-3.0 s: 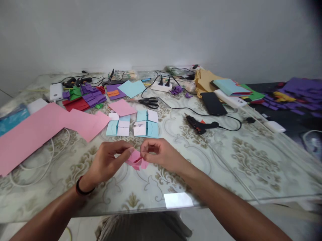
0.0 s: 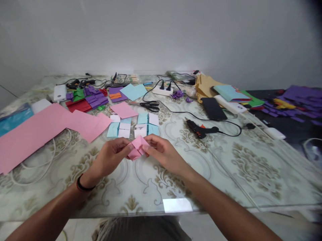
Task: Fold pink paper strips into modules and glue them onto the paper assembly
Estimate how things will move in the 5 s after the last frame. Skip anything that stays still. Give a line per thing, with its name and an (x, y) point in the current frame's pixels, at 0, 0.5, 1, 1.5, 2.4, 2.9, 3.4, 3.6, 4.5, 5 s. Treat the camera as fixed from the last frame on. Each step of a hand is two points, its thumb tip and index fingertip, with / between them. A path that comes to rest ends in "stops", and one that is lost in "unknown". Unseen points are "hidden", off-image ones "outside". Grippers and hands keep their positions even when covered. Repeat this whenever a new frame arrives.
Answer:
folded pink paper module: (138, 148) (138, 148) (133, 151) (134, 152) (136, 162) (132, 155) (132, 159) (130, 154) (133, 155) (133, 153)
black hot glue gun: (199, 129) (199, 129) (199, 129) (199, 129) (199, 129) (199, 129) (195, 128) (201, 116) (149, 148) (150, 145)
left hand: (135, 146)/(135, 152) (135, 147)/(137, 140) (131, 146)/(135, 141) (130, 144)/(136, 140) (135, 157)/(140, 150) (128, 154)/(139, 148) (132, 154)/(138, 149) (131, 149)/(135, 144) (134, 148)/(138, 147) (134, 148)/(139, 149)
right hand: (142, 145)/(141, 148) (140, 147)/(146, 154) (137, 152)/(143, 162) (139, 151)/(142, 146) (144, 161)/(141, 155) (207, 132)/(197, 123) (206, 130)/(198, 124) (198, 126)/(200, 125) (153, 152)/(160, 157) (153, 149)/(159, 154)

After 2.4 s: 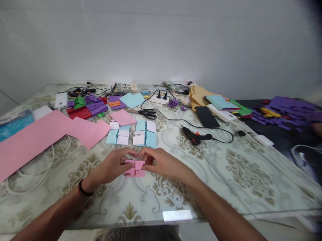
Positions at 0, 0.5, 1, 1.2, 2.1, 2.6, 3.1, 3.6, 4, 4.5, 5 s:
folded pink paper module: (135, 168) (131, 162) (131, 166) (129, 161) (131, 162) (132, 160) (133, 160) (133, 161) (133, 160) (133, 159) (130, 156)
black hot glue gun: (193, 136) (193, 136) (190, 136) (193, 125) (147, 153) (148, 151) (148, 153) (149, 153) (149, 153) (151, 152) (151, 152)
left hand: (133, 164)/(139, 157) (127, 160)/(138, 155) (131, 160)/(137, 156) (129, 156)/(134, 151) (133, 155)/(136, 153) (133, 154)/(137, 156) (133, 156)/(138, 156) (132, 157)/(139, 156) (132, 157)/(138, 155) (131, 155)/(136, 153) (129, 152)/(134, 150)
right hand: (143, 168)/(139, 161) (202, 139)/(192, 131) (200, 137)/(194, 131) (192, 133)/(194, 132) (151, 159)/(158, 163) (151, 155)/(157, 160) (150, 156)/(159, 163) (150, 157)/(158, 163) (150, 156)/(157, 163) stops

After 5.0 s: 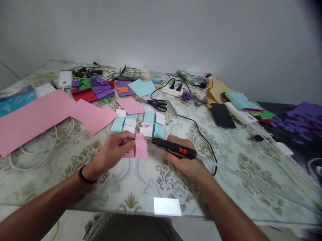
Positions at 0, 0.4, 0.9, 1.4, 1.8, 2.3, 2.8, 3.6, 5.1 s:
black hot glue gun: (173, 148) (173, 148) (170, 148) (166, 150) (166, 152) (166, 152) (169, 149) (168, 148) (201, 134)
right hand: (161, 149)/(168, 156) (161, 148)/(168, 156) (159, 149)/(167, 156) (155, 151)/(162, 156) (154, 151)/(162, 158) (155, 151)/(163, 158) (157, 149)/(167, 157) (157, 149)/(165, 156) (200, 140)/(203, 137)

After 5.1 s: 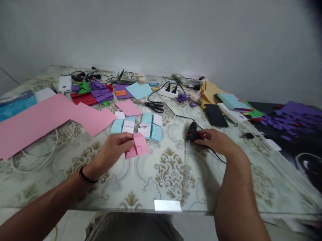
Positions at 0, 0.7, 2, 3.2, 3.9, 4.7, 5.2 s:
folded pink paper module: (137, 146) (138, 152) (139, 152) (138, 155) (138, 151) (139, 152) (145, 136)
left hand: (137, 142)/(140, 140) (139, 146)/(143, 143) (139, 143)/(142, 141) (139, 146)/(138, 152) (138, 149)/(129, 155) (140, 147)/(135, 155) (139, 143)/(136, 132)
right hand: (196, 139)/(199, 136) (153, 143)/(154, 147) (144, 146)/(144, 145) (141, 146)/(144, 152) (143, 144)/(145, 151) (144, 145)/(146, 152) (146, 141)/(148, 144)

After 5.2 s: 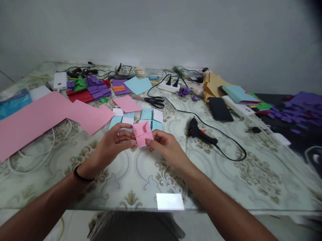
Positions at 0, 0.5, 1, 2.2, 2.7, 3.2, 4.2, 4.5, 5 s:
folded pink paper module: (143, 134) (146, 131) (145, 137) (138, 140) (131, 144) (128, 148) (130, 152) stops
black hot glue gun: (199, 132) (199, 132) (199, 132) (199, 132) (197, 132) (189, 136) (158, 149) stops
left hand: (137, 142)/(133, 130) (128, 132)/(125, 147) (136, 140)/(135, 138) (130, 132)/(130, 135) (130, 133)/(129, 136) (127, 138)/(127, 132) (133, 144)/(132, 135) stops
right hand: (144, 139)/(147, 143) (146, 135)/(150, 143) (141, 141)/(145, 148) (185, 122)/(180, 127) (200, 139)/(199, 131) unknown

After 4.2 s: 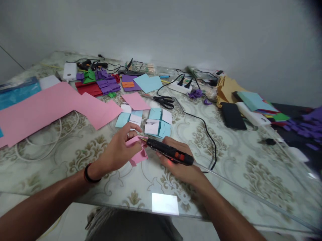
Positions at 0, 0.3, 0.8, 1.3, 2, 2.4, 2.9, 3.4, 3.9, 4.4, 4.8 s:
left hand: (142, 143)/(141, 134) (142, 144)/(141, 134) (143, 144)/(142, 134) (138, 142)/(140, 133) (138, 141)/(138, 130) (138, 139)/(136, 128) stops
right hand: (157, 152)/(166, 159) (157, 151)/(165, 159) (158, 152)/(165, 159) (160, 151)/(168, 158) (163, 150)/(169, 157) (164, 149)/(170, 157) (161, 150)/(169, 158) (159, 150)/(165, 157) (160, 151)/(167, 158) (158, 152)/(167, 161) (157, 154)/(166, 162)

